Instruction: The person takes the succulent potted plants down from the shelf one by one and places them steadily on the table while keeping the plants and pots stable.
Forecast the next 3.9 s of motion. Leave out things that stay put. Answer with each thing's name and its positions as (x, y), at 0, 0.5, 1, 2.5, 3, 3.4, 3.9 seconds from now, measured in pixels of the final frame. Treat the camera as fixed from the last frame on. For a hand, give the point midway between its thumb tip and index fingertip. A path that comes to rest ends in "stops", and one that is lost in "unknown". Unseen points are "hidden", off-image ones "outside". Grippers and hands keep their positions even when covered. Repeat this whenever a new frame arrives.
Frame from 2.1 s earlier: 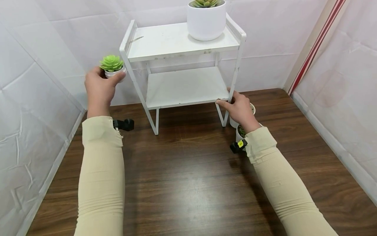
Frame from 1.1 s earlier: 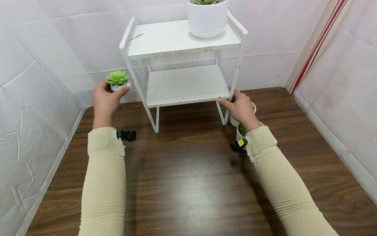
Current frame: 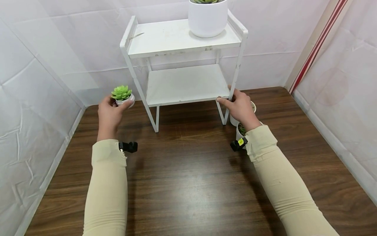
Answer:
small green succulent in white pot: (123, 97) (125, 104) (127, 109) (140, 120) (140, 122) stops
left hand: (130, 97) (131, 103) (132, 109) (143, 120) (145, 123) stops

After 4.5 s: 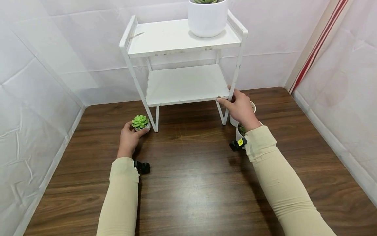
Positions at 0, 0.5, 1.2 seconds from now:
left hand: (144, 124) (140, 121) (139, 116)

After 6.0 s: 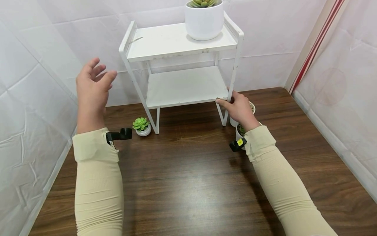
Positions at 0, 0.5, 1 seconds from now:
left hand: (112, 65) (111, 59) (110, 53)

